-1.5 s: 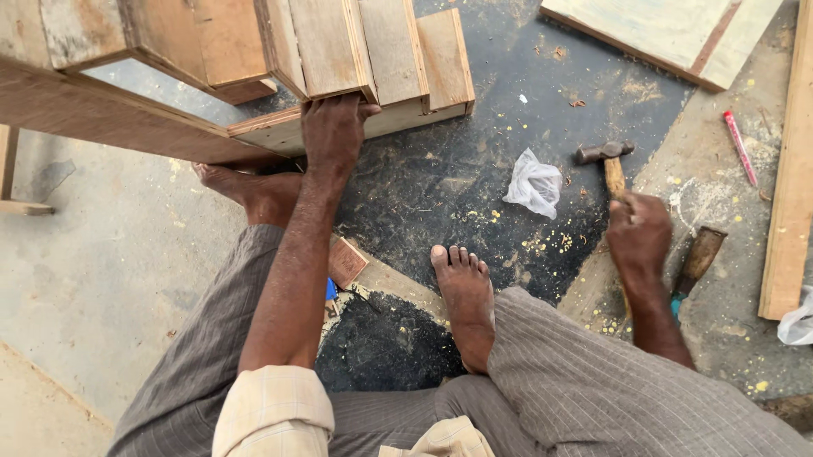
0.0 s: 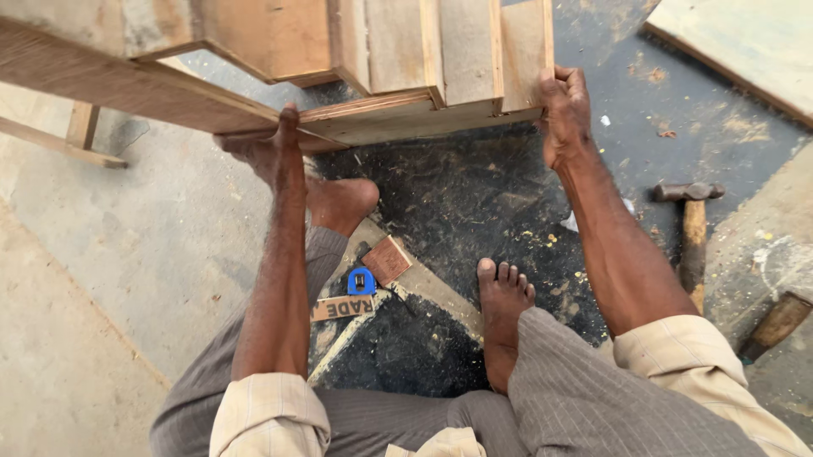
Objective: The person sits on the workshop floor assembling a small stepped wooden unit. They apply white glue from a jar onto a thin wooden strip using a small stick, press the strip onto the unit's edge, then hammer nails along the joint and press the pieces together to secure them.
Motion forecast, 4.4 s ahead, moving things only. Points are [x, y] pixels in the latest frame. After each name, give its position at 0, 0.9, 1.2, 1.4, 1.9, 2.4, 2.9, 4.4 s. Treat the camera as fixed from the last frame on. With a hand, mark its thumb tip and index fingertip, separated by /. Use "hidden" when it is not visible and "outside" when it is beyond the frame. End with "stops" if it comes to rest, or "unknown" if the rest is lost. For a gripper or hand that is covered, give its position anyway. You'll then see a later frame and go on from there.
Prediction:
stepped wooden unit: [299, 70] [490, 39] [494, 42] [501, 57] [509, 70] [510, 62] [515, 60] [496, 74]
left hand: [291, 108]/[210, 132] [471, 133]/[481, 131] [481, 161]/[464, 139] [485, 161]/[479, 137] [479, 149]/[465, 156] [493, 151]/[484, 146] [505, 143]/[494, 138] [476, 159]/[470, 153]

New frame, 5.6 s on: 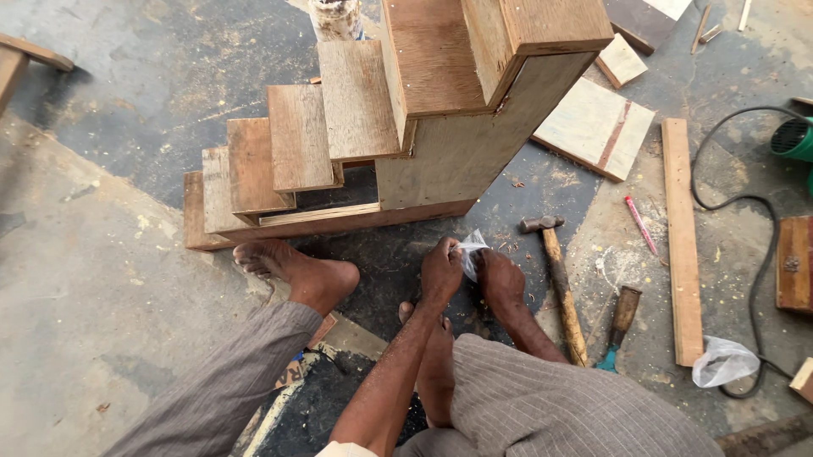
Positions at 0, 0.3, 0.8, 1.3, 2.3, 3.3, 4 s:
stepped wooden unit: [394, 137] [394, 137] [394, 137] [380, 116] [251, 129] [265, 140] [259, 129]
left hand: [459, 249]/[457, 242] [459, 248]/[458, 242] [288, 204]/[292, 218] [233, 154]/[193, 171] [171, 114]/[26, 124] [227, 183]/[109, 185] [239, 171]/[136, 178]
right hand: [478, 255]/[480, 257] [475, 265]/[476, 263] [543, 132]/[581, 35] [595, 103]/[619, 40] [458, 202]/[483, 157] [466, 225]/[487, 196] [462, 174]/[474, 162]

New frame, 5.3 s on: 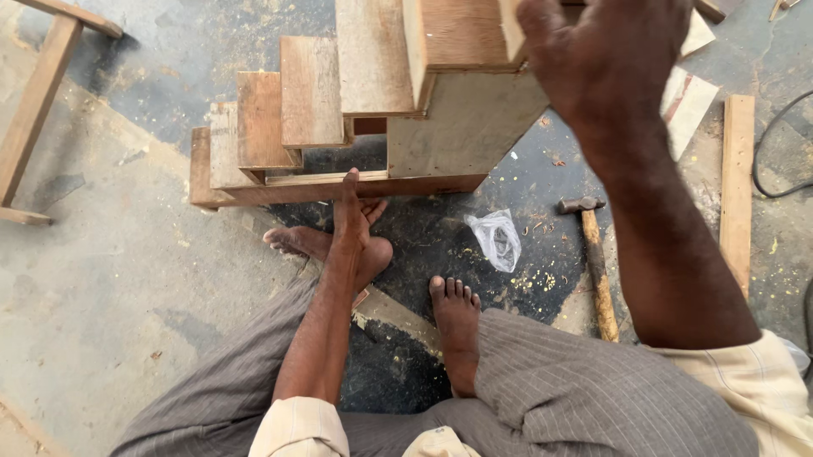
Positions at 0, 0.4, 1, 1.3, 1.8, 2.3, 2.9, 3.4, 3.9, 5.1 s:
wooden-handled hammer: [596, 261] [596, 261] [596, 261] [596, 261] [596, 261] [596, 261] [596, 261] [596, 261] [596, 261] [685, 195]
small plastic bag of nails: [495, 239] [495, 239] [495, 239] [495, 239] [489, 234] [487, 227] [497, 216] [492, 223] [481, 232] [481, 232]
small steel nail: hidden hidden hidden hidden hidden hidden hidden [526, 238] [457, 214] [464, 39]
left hand: [352, 174]/[359, 181] [393, 183]/[384, 162] [391, 176]/[383, 176] [386, 177]/[382, 180] [391, 179]/[383, 177] [392, 198]/[383, 185] [491, 228]/[493, 223] [498, 234]/[494, 217] [451, 202]/[455, 204] [458, 49]/[463, 40]

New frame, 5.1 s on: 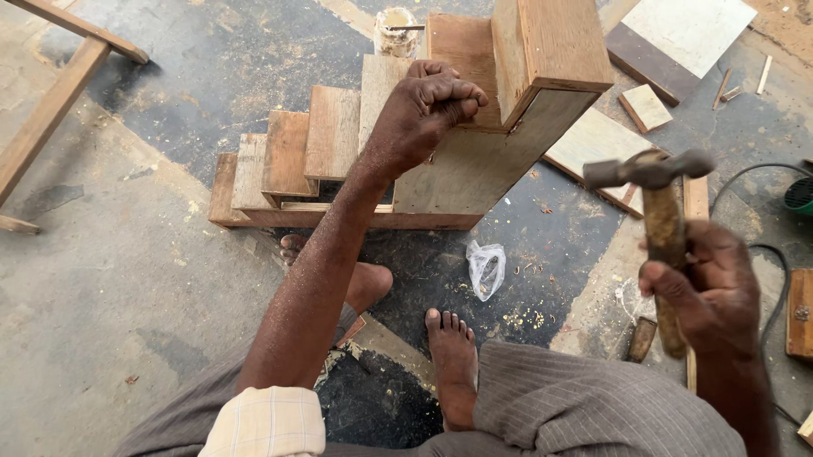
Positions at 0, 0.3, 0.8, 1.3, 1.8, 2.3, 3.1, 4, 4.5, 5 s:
wooden-handled hammer: [666, 241] [688, 178] [636, 134] [641, 168] [679, 137] [641, 166] [591, 174] [630, 148] [595, 169] [578, 179]
small steel nail: [483, 103] [484, 101] [483, 102] [483, 107] [482, 109] [481, 111] hidden [476, 119] stops
left hand: [478, 110]/[481, 103] [480, 109]/[480, 107] [480, 107]/[478, 106] [483, 115]/[479, 109] [482, 114]/[480, 113] [476, 113]/[481, 109] [436, 100]/[425, 12] [435, 101]/[425, 12] [439, 96]/[424, 17] [436, 112]/[429, 18]
right hand: [651, 266]/[675, 223] [673, 211]/[703, 142] [615, 165]/[640, 84] [633, 154]/[650, 82] [623, 153]/[628, 104] [593, 177]/[606, 107] [592, 195]/[594, 134] [590, 189]/[596, 132] [600, 168]/[607, 132] [571, 211]/[577, 149]

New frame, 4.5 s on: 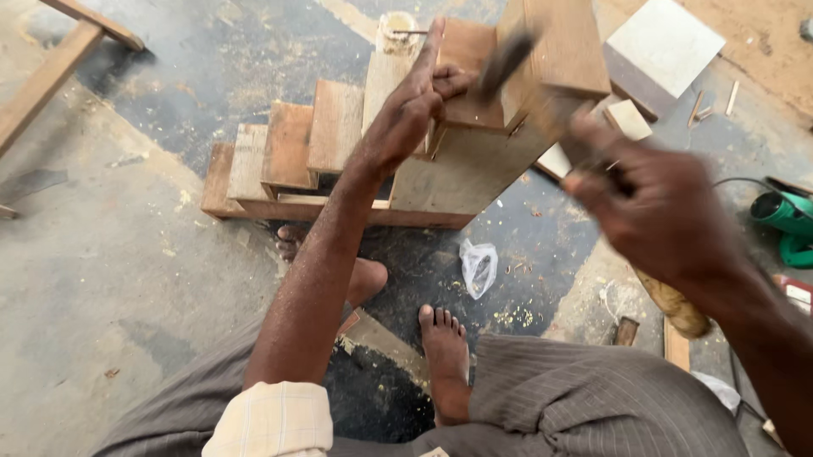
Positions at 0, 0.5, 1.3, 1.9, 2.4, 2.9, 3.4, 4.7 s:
wooden-handled hammer: [591, 165] [577, 175] [539, 304] stops
small plastic bag of nails: [478, 268] [478, 268] [473, 272] [480, 249] [477, 256] [481, 256] [483, 251] [472, 262]
left hand: [443, 97]/[432, 23] [441, 111]/[437, 24] [403, 130]/[407, 125] [472, 269]/[474, 258] [471, 276]/[469, 254] [466, 281]/[468, 258] [479, 263]/[452, 239] [465, 270]/[456, 264]
right hand: [594, 166]/[600, 134] [566, 206]/[572, 150] [490, 273]/[483, 265] [480, 255]/[476, 248] [477, 275]/[476, 266] [492, 273]/[485, 259] [491, 269]/[487, 265] [482, 271]/[485, 265]

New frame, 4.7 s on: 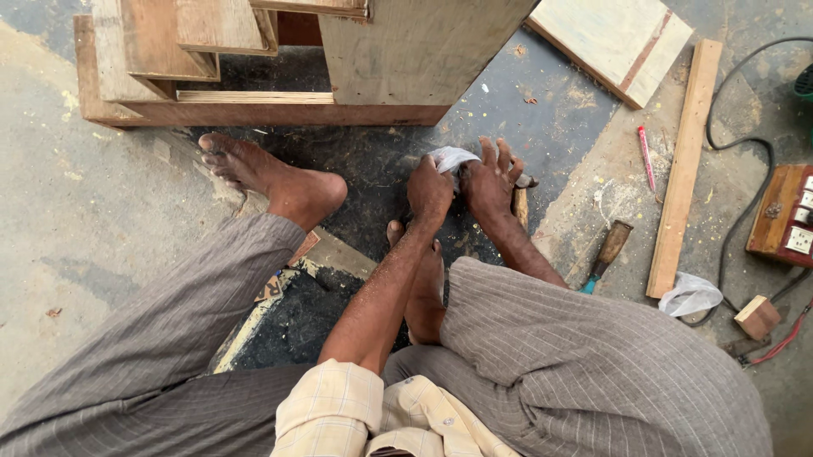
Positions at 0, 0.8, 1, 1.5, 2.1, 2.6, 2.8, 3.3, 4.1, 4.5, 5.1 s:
wooden-handled hammer: [521, 222] [521, 222] [521, 222] [521, 222] [521, 222] [617, 207] [799, 136] hidden hidden hidden outside
small plastic bag of nails: [451, 164] [451, 170] [463, 179] stops
small steel nail: hidden hidden hidden [478, 174] [507, 62] outside outside outside outside outside outside
left hand: [445, 169]/[436, 163] [444, 174]/[423, 161] [456, 182]/[432, 159] [476, 178]/[474, 164] [508, 36]/[515, 39] outside outside outside outside outside outside
right hand: [465, 171]/[469, 163] [483, 180]/[486, 179] [496, 178]/[498, 185] [486, 178]/[488, 162] [515, 211]/[534, 210] [560, 217]/[568, 196] [635, 154]/[671, 101] outside outside outside [744, 66]/outside

